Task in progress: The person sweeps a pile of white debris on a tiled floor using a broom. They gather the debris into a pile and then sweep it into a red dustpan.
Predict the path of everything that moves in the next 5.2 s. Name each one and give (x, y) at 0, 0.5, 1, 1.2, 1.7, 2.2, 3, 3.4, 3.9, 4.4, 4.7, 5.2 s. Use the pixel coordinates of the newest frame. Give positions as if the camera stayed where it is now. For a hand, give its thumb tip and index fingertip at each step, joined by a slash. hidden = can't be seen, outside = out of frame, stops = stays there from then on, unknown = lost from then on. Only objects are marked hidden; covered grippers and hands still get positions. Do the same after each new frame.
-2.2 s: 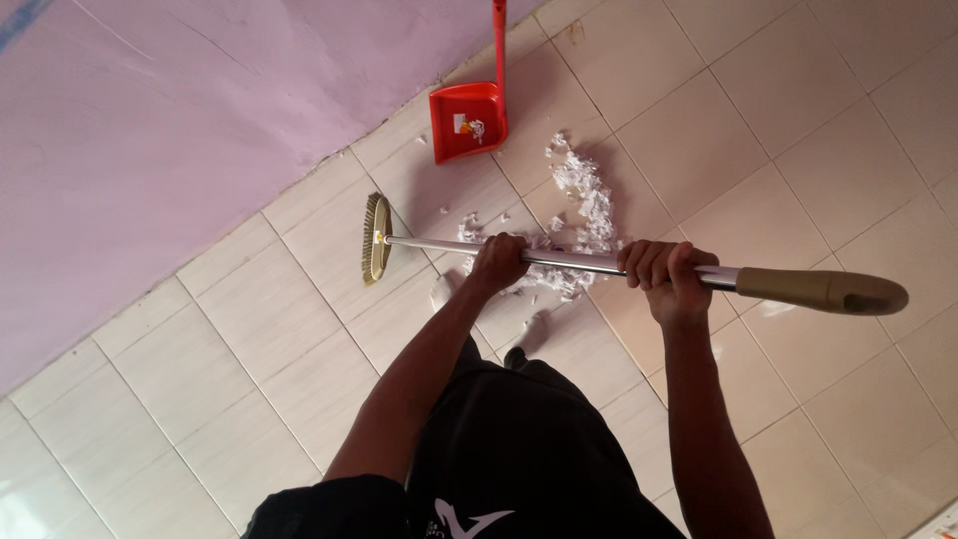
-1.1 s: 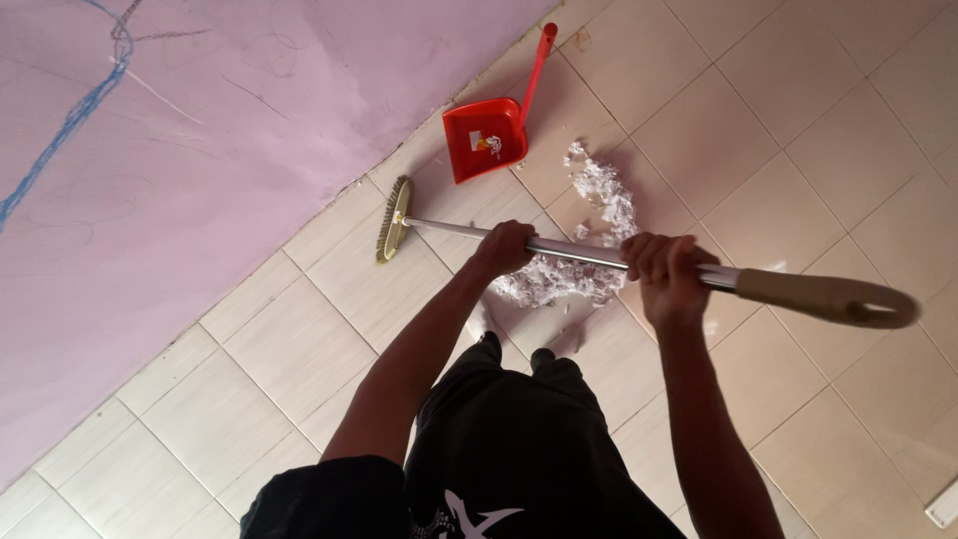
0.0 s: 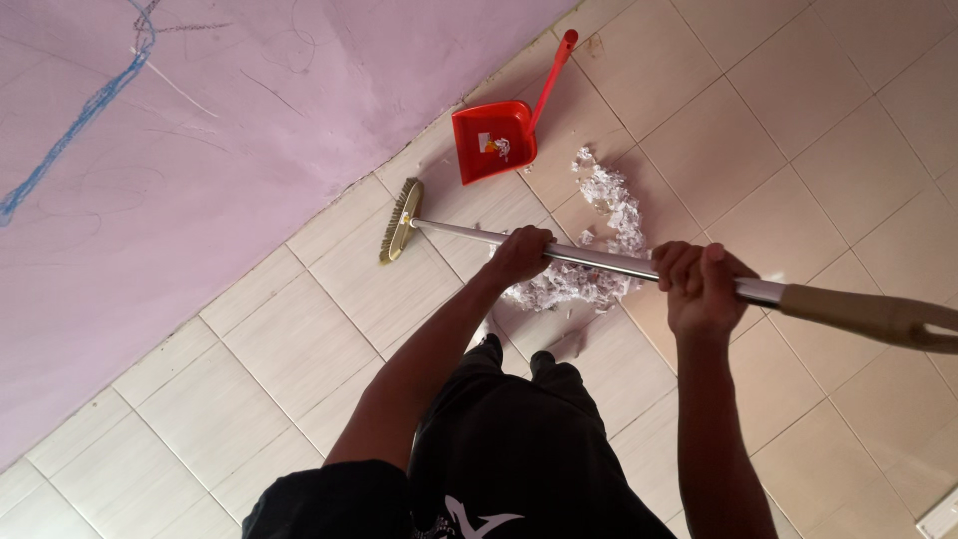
olive broom with metal pole: (587, 258) (570, 260) (621, 290) (626, 286) (581, 293) (656, 307) (667, 315) (694, 328) (660, 331) (643, 323) (655, 315) (630, 301)
pile of white paper shreds: (596, 243) (596, 243) (627, 244) (629, 244) (612, 233) (639, 227) (695, 235) (697, 242) (680, 254) (660, 229) (648, 217) (650, 205)
left hand: (551, 254)/(550, 248) (542, 242)/(534, 244) (585, 280)/(586, 278) (586, 277)/(584, 272) (544, 284)/(543, 282) (614, 301)/(608, 299) (619, 302)/(613, 299) (642, 314)/(637, 310) (619, 310)/(611, 306) (604, 309)/(592, 305) (614, 304)/(607, 301) (593, 291)/(587, 287)
right hand: (719, 247)/(699, 290) (671, 275)/(652, 312) (777, 315)/(746, 349) (793, 310)/(760, 343) (689, 303)/(675, 339) (831, 325)/(802, 363) (814, 338)/(789, 373) (890, 378)/(845, 407) (805, 392)/(767, 413) (776, 360)/(740, 390) (828, 364)/(775, 398) (754, 335)/(725, 367)

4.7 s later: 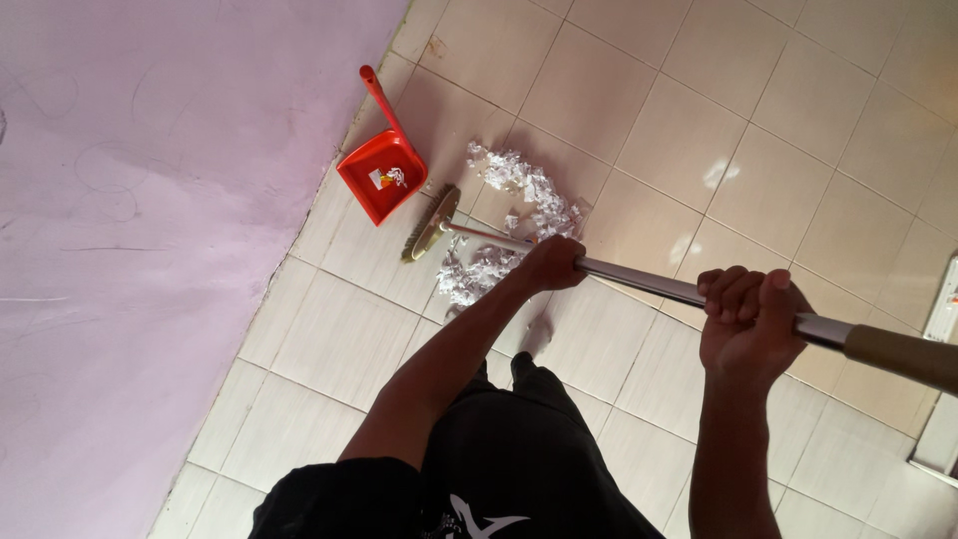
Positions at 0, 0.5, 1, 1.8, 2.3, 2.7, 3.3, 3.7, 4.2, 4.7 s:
olive broom with metal pole: (614, 273) (587, 266) (607, 263) (622, 275) (662, 251) (605, 230) (616, 236) (653, 208) (556, 226) (590, 266)
pile of white paper shreds: (524, 234) (528, 215) (528, 214) (527, 224) (536, 222) (524, 214) (535, 209) (565, 238) (520, 238) (509, 233)
left hand: (580, 267)/(572, 267) (557, 260)/(549, 259) (577, 260)/(567, 258) (593, 268)/(581, 264) (623, 242)/(609, 240) (585, 208)/(570, 209) (578, 229)/(571, 227) (608, 198)/(597, 194) (532, 210)/(525, 211) (557, 251)/(552, 249)
right hand: (783, 275)/(748, 325) (706, 266)/(692, 309) (761, 257)/(731, 307) (768, 284)/(738, 317) (864, 270)/(812, 318) (711, 263)/(682, 278) (715, 244)/(690, 280) (809, 224)/(782, 267) (627, 249)/(607, 268) (681, 298)/(661, 322)

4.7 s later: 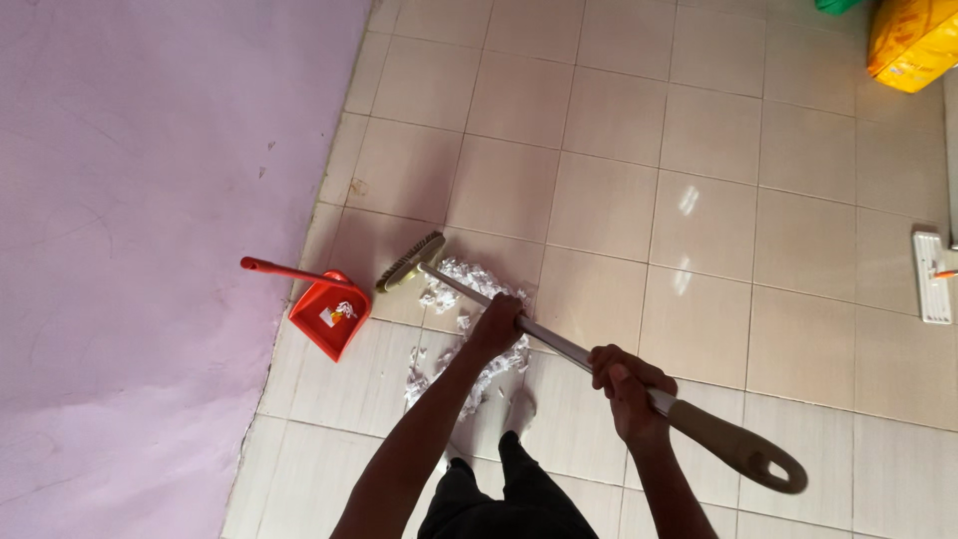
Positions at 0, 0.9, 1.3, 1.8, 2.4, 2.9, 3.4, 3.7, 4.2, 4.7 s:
olive broom with metal pole: (548, 337) (580, 309) (578, 292) (557, 303) (539, 277) (535, 289) (493, 311) (469, 339) (508, 325) (512, 309)
pile of white paper shreds: (467, 323) (470, 310) (474, 296) (467, 307) (481, 314) (440, 308) (402, 325) (408, 314) (419, 294) (418, 289)
left hand: (523, 319)/(518, 319) (555, 294)/(549, 296) (550, 270)/(542, 274) (535, 289)/(527, 291) (521, 255)/(511, 257) (519, 277)/(509, 280) (485, 307)/(475, 305) (474, 346)/(460, 341) (507, 326)/(492, 319) (507, 322)/(495, 323)
right hand: (617, 367)/(609, 390) (646, 313)/(633, 342) (663, 314)/(638, 331) (608, 309)/(593, 328) (597, 306)/(581, 321) (589, 287)/(587, 323) (545, 305)/(559, 340) (504, 324)/(522, 358) (570, 311)/(581, 345) (612, 259)/(597, 298)

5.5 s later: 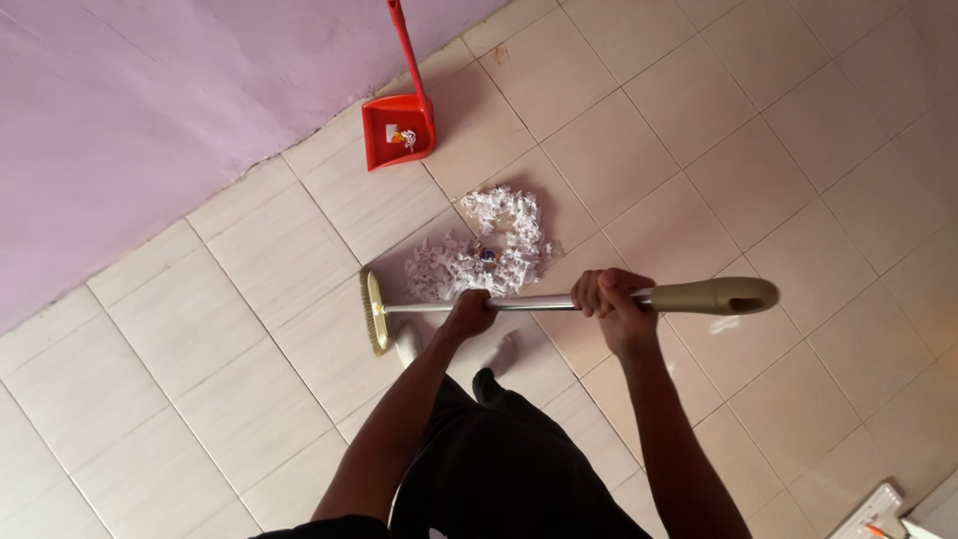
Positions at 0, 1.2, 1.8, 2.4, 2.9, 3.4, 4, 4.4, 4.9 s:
olive broom with metal pole: (524, 302) (544, 286) (626, 255) (739, 206) (731, 223) (806, 181) (709, 240) (737, 230) (809, 184)
pile of white paper shreds: (485, 250) (512, 269) (555, 252) (639, 228) (659, 218) (679, 227) (651, 232) (652, 235) (686, 223)
left hand: (494, 302)/(488, 306) (521, 295)/(513, 298) (584, 259)/(580, 266) (663, 222)/(659, 229) (659, 249)/(659, 257) (731, 198)/(721, 205) (649, 253)/(641, 261) (679, 238)/(673, 245) (730, 202)/(724, 211)
right hand: (605, 276)/(612, 312) (615, 224)/(618, 262) (743, 198)/(754, 241) outside/(952, 149) (932, 94)/(915, 149) outside (904, 137)/(874, 183) outside/(922, 179) outside

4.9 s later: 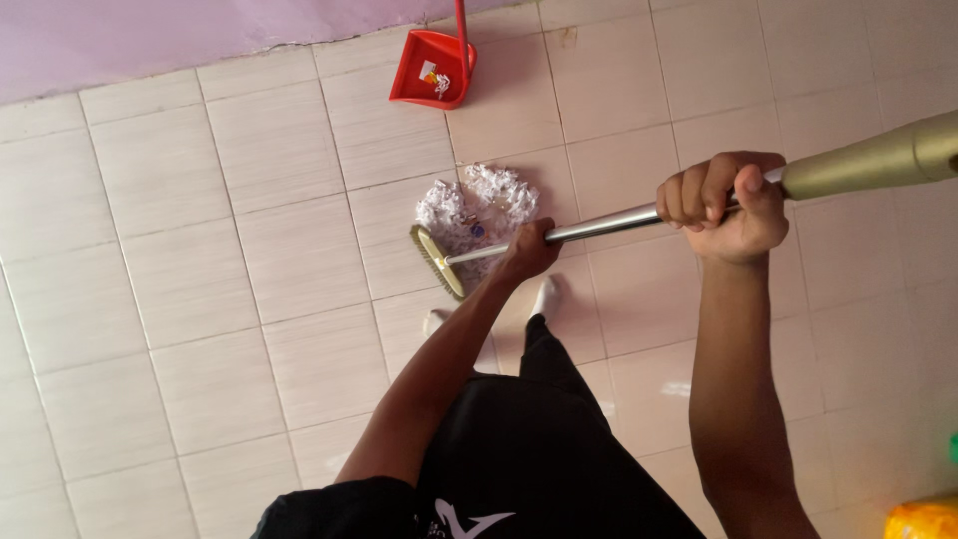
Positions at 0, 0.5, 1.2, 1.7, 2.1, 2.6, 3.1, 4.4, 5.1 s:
olive broom with metal pole: (590, 228) (621, 227) (628, 232) (553, 281) (570, 268) (642, 238) (622, 238) (635, 243) (614, 258)
pile of white paper shreds: (477, 214) (532, 213) (529, 236) (494, 233) (490, 238) (521, 237) (521, 233) stops
left hand: (558, 234)/(551, 239) (574, 242)/(566, 247) (578, 240)/(573, 249) (529, 285)/(522, 297) (542, 270)/(537, 279) (598, 247)/(591, 256) (571, 250)/(563, 259) (586, 254)/(579, 261) (565, 255)/(560, 259)
right hand: (759, 173)/(722, 214) (811, 136)/(776, 187) (871, 130)/(806, 192) (671, 188)/(651, 243) (690, 181)/(671, 237) (842, 142)/(784, 204) (846, 121)/(777, 191) (884, 160)/(804, 219) (810, 220)/(758, 266)

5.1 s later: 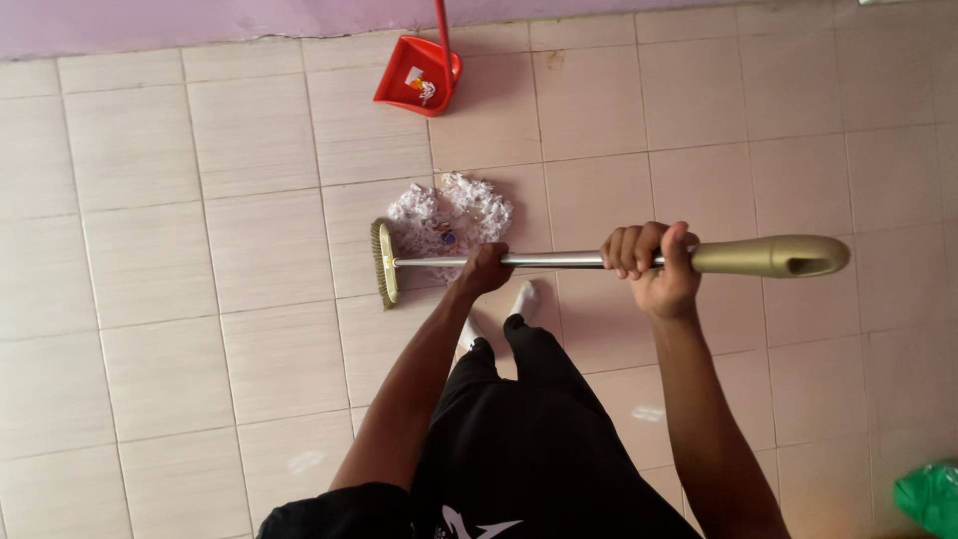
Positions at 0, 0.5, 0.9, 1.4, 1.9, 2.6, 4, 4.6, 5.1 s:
olive broom with metal pole: (540, 260) (587, 257) (531, 250) (518, 268) (598, 290) (556, 269) (566, 275) (620, 306) (551, 273)
pile of white paper shreds: (451, 225) (472, 226) (459, 227) (467, 228) (490, 252) (482, 237) (467, 221) (488, 246) (500, 241)
left hand: (508, 257)/(503, 261) (549, 253)/(542, 259) (494, 250)/(492, 252) (487, 262)/(484, 264) (565, 276)/(554, 278) (517, 262)/(510, 263) (542, 261)/(531, 259) (581, 289)/(572, 284) (512, 266)/(504, 267)
right hand: (688, 226)/(649, 270) (779, 232)/(716, 273) (676, 209)/(641, 254) (631, 252)/(612, 290) (749, 279)/(723, 330) (739, 265)/(683, 299) (719, 316)/(665, 335) (838, 399)/(746, 391) (743, 287)/(676, 311)

